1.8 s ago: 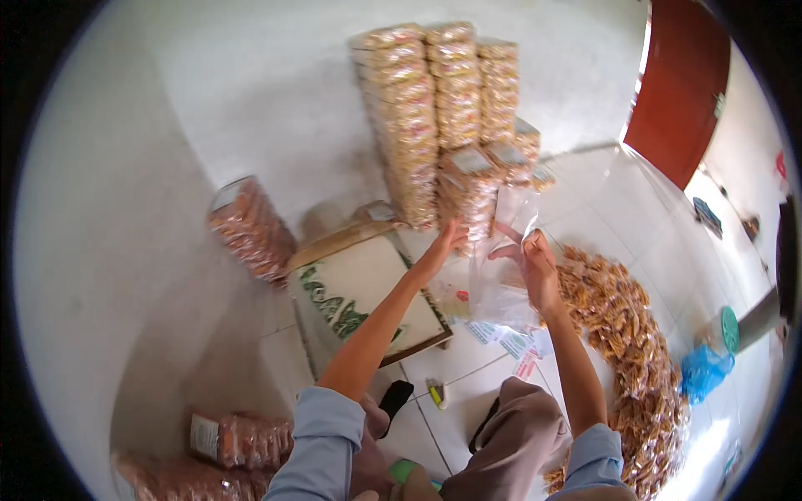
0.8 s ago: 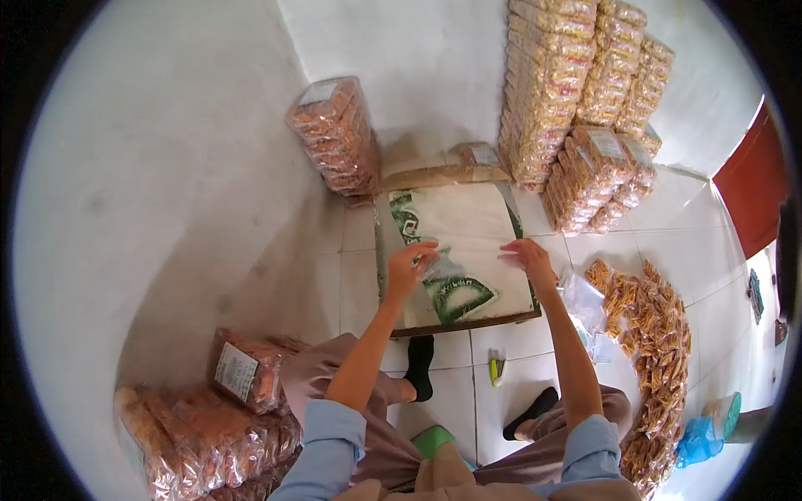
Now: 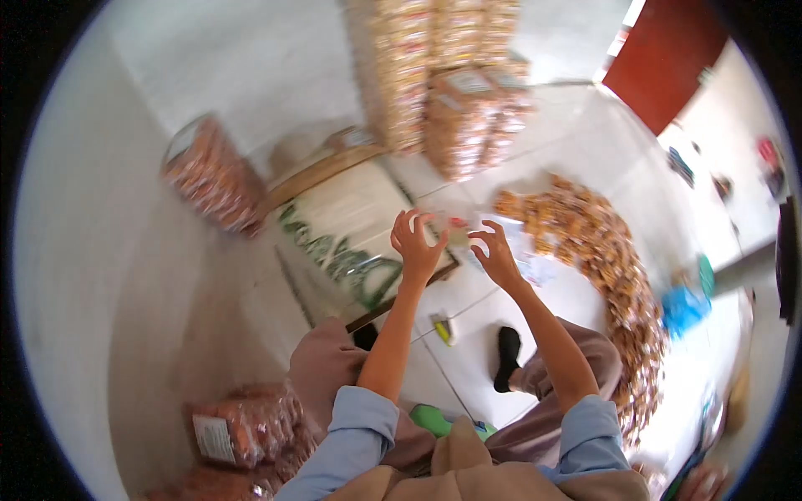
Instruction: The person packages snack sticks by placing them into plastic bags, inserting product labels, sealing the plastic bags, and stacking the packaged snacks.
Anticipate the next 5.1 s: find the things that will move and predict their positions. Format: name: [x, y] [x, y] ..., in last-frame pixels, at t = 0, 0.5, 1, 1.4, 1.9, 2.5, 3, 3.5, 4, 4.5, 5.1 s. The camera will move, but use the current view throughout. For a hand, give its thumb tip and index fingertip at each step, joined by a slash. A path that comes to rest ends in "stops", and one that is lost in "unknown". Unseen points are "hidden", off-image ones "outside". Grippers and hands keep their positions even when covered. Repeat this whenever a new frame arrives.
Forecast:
bunch of snack stick packets: hidden hidden hidden hidden [585, 380] [570, 349] [576, 351] [585, 351] [572, 360] [623, 345] [639, 279]
left hand: [445, 233]/[431, 218] [624, 258]/[626, 238] [614, 310]/[614, 305] [627, 365]/[628, 359] [574, 371]/[572, 369] [579, 334]/[574, 344] [581, 330]/[583, 350] [591, 346]/[583, 353] [580, 359]/[575, 360] [628, 327]/[627, 339] [648, 277]/[637, 257]
right hand: [474, 248]/[472, 235] [663, 285]/[660, 278] [626, 347]/[623, 343] [621, 389]/[622, 385] [580, 390]/[589, 380] [594, 370]/[596, 368] [597, 364]/[602, 351] [587, 367]/[591, 355] [574, 392]/[590, 389] [630, 354]/[633, 349] [637, 285]/[655, 278]

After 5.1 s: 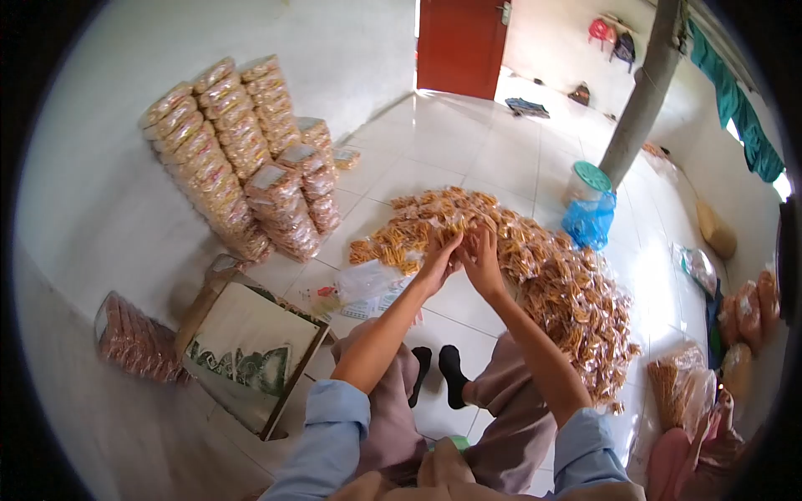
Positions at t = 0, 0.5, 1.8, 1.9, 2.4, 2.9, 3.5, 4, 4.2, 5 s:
large clear plastic bag: [266, 353] [266, 353] [266, 353] [266, 353] [263, 360] [261, 348] [260, 349] [257, 347] [255, 345] [248, 340]
bunch of snack stick packets: [456, 242] [422, 243] [275, 354] [280, 338] [290, 338] [310, 332] [296, 338] [293, 348] [301, 345] [295, 339]
left hand: [460, 235]/[447, 225] [420, 233]/[430, 233] [246, 357]/[244, 354] [258, 371]/[250, 368] [269, 375]/[265, 373] [283, 361]/[279, 356] [283, 362]/[284, 348] [287, 361]/[275, 342] [283, 358]/[277, 347] [280, 327]/[279, 320]
right hand: [454, 249]/[471, 230] [420, 261]/[435, 226] [284, 365]/[278, 342] [285, 350]/[286, 331] [290, 347]/[294, 326] [310, 342]/[315, 320] [298, 349]/[300, 328] [300, 357]/[293, 339] [304, 356]/[301, 336] [298, 354]/[298, 330]

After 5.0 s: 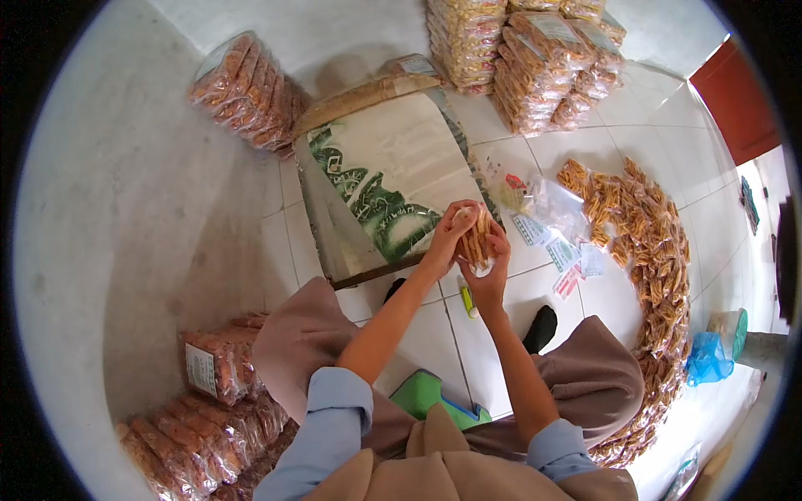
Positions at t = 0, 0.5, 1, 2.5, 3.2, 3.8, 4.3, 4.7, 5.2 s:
large clear plastic bag: [420, 194] [420, 194] [419, 192] [433, 192] [461, 190] [439, 176] [432, 172] [426, 174] [416, 165]
bunch of snack stick packets: [476, 239] [470, 240] [508, 240] [473, 233] [463, 210] [444, 197] [435, 187] [430, 187] [423, 177]
left hand: [471, 212]/[473, 199] [467, 217]/[463, 217] [440, 227]/[431, 218] [445, 233]/[455, 201] [451, 242]/[465, 220] [461, 206]/[411, 184] [446, 198]/[406, 177] [422, 176]/[399, 162] [437, 190]/[397, 163]
right hand: [463, 256]/[490, 236] [453, 252]/[482, 226] [488, 247]/[517, 235] [461, 244]/[480, 225] [456, 214]/[464, 203] [442, 210]/[452, 188] [428, 207]/[437, 179] [427, 211]/[436, 179] [430, 198]/[439, 168]

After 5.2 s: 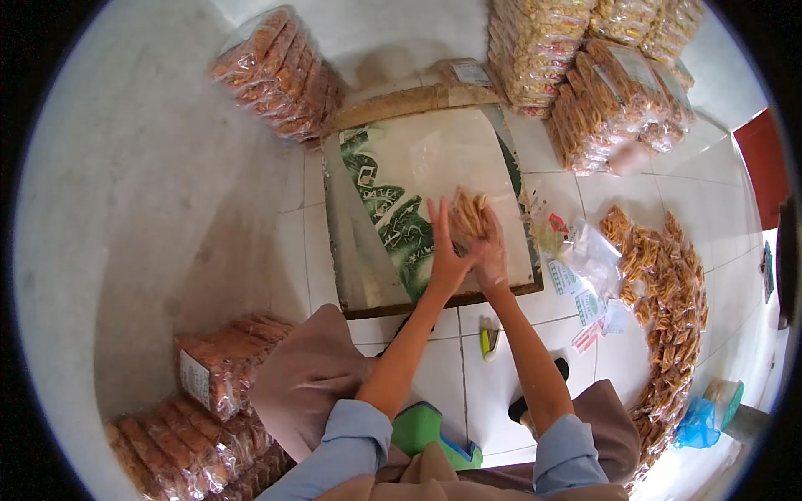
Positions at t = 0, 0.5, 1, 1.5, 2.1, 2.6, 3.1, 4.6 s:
large clear plastic bag: [466, 207] [473, 208] [469, 211] [464, 209] [483, 224] [468, 226] [458, 220] [460, 235]
bunch of snack stick packets: [469, 214] [470, 219] [472, 226] [465, 215] [470, 209] [462, 216] [443, 212] [455, 222]
left hand: [485, 238]/[443, 197] [492, 236]/[446, 187] [471, 226]/[435, 201] [478, 231]/[434, 198] [491, 253]/[465, 223] [463, 210]/[429, 179] [456, 207]/[422, 177] [666, 485]/[698, 478]
right hand: [472, 239]/[488, 207] [468, 251]/[485, 219] [475, 262]/[488, 228] [471, 252]/[487, 221] [462, 244]/[482, 215] [465, 247]/[479, 215] [456, 239]/[465, 206] [665, 491]/[674, 485]

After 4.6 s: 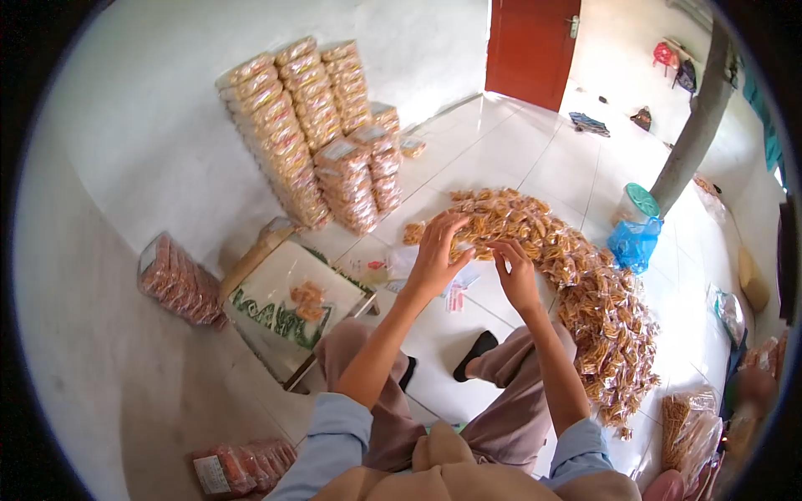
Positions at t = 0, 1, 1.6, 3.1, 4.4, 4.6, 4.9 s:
bunch of snack stick packets: hidden [565, 333] [559, 334] [550, 309] [550, 222] [523, 216] [517, 217]
left hand: [469, 249]/[465, 218] [545, 296]/[546, 294] [548, 321]/[544, 323] [555, 303]/[558, 308] [546, 222]/[544, 217] [514, 200]/[524, 203] [517, 218]/[515, 212]
right hand: [499, 254]/[495, 245] [572, 323]/[571, 319] [555, 341]/[565, 332] [552, 309]/[560, 305] [565, 235]/[569, 216] [542, 223]/[534, 206] [528, 215]/[532, 211]

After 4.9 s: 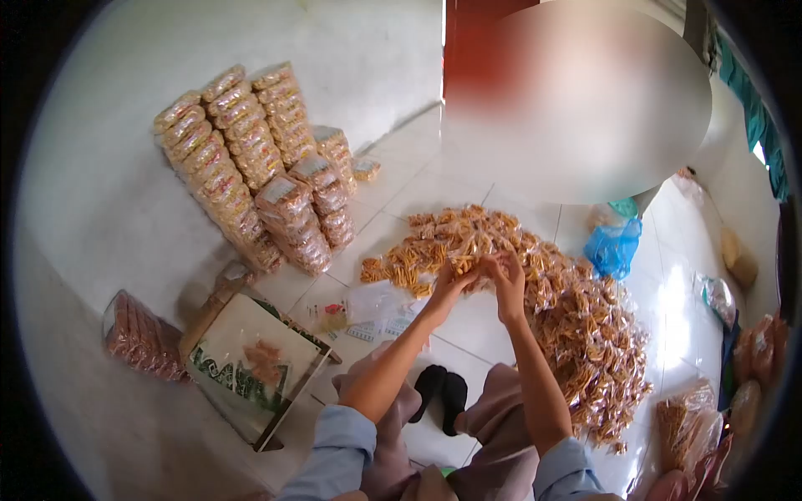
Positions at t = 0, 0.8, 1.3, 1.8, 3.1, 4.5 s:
bunch of snack stick packets: [474, 267] [476, 255] [331, 291] [264, 326] [334, 369] [298, 370]
left hand: [475, 267]/[473, 256] [454, 248]/[462, 233] [319, 282]/[318, 272] [244, 312]/[248, 312] [312, 398]/[286, 373] [275, 368]/[275, 355]
right hand: [487, 262]/[493, 256] [465, 264]/[483, 255] [333, 296]/[340, 278] [266, 347]/[262, 310] [329, 380]/[338, 361] [292, 379]/[304, 362]

